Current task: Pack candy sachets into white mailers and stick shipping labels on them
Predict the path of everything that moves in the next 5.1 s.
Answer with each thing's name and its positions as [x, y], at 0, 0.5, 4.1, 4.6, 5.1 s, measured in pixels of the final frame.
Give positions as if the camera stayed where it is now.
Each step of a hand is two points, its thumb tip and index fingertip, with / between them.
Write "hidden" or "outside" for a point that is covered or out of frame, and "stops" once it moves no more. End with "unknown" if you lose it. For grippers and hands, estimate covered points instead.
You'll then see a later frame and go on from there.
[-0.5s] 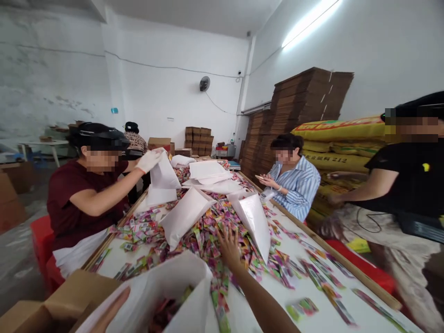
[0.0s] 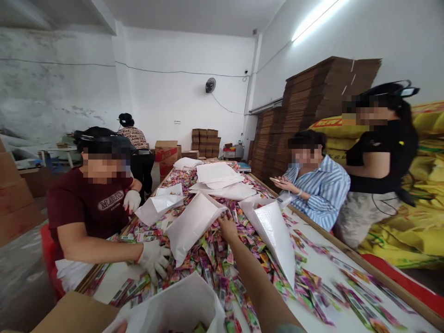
pile of colorful candy sachets: [222, 245] [239, 269] outside stops
right hand: [219, 228]/[219, 219] [235, 243]/[233, 230] [222, 321]/[224, 327] unknown

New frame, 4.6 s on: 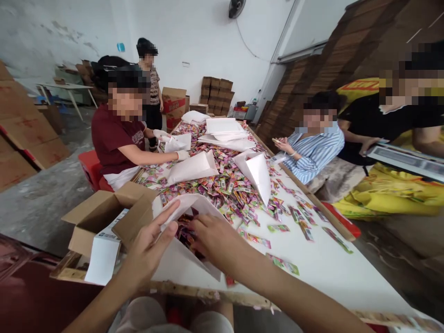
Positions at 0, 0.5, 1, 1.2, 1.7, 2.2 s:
white padded mailer: [189, 236] [178, 231] [172, 212] [185, 195] [199, 193] [210, 239]
handful of candy sachets: [189, 233] [212, 180] hidden hidden hidden hidden
left hand: [175, 220]/[179, 200] [142, 202]/[160, 195] [145, 180]/[161, 180] [133, 173]/[139, 161] [195, 223]/[188, 205] [188, 236]/[187, 238]
right hand: [194, 238]/[187, 231] [222, 172]/[212, 168] [193, 208]/[195, 205] [210, 182]/[209, 189] [241, 179]/[233, 185] [244, 233]/[235, 234]

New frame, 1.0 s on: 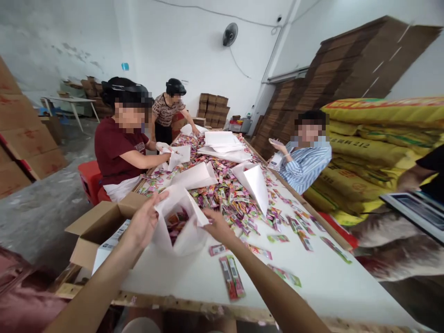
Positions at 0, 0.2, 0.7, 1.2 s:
white padded mailer: [179, 222] [191, 206] [204, 204] [214, 250]
left hand: [156, 191]/[169, 191] [148, 185]/[151, 174] [200, 234]/[192, 216] [192, 248]/[191, 250]
right hand: [198, 219]/[200, 216] [214, 193]/[212, 200] [242, 191]/[235, 196] [247, 243]/[238, 245]

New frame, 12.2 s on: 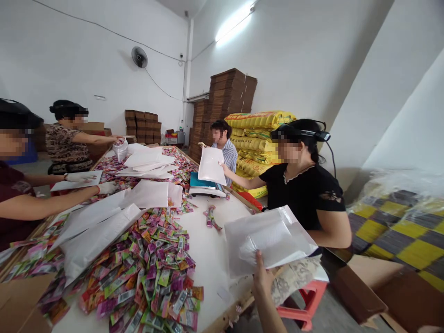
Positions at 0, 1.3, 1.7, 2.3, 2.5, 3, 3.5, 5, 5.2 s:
white padded mailer: [267, 240] [270, 256] [267, 255] stops
pile of colorful candy sachets: [142, 268] [148, 269] [145, 255] [145, 253] [147, 250] [148, 250] [150, 245] [143, 248] [148, 247]
right hand: [259, 252]/[259, 255] [259, 263]/[262, 268] [254, 264]/[263, 265] [206, 290]/[217, 269] [177, 291]/[196, 267] [157, 280]/[170, 257] [159, 278]/[169, 257] [168, 278]/[166, 267] [160, 278]/[177, 254]

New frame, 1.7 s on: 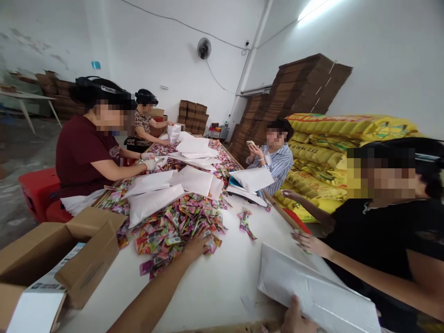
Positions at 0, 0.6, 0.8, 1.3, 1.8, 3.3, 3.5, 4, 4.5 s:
pile of colorful candy sachets: [179, 229] [181, 229] [182, 227] [183, 227] [185, 223] [180, 223] [183, 224] [183, 216] [183, 215]
left hand: [210, 248]/[212, 235] [195, 276]/[205, 261] [177, 286]/[180, 254] [173, 264]/[175, 244] [172, 263]/[174, 244] [170, 259]/[173, 245] [175, 260]/[173, 242] [183, 239]/[178, 224] [182, 237]/[178, 223]
right hand: [295, 295]/[305, 301] [231, 289]/[245, 275] [203, 274]/[223, 263] [188, 256]/[201, 241] [190, 255]/[200, 241] [199, 259]/[198, 249] [191, 256]/[209, 242] [187, 235]/[201, 221] [190, 231]/[202, 222]

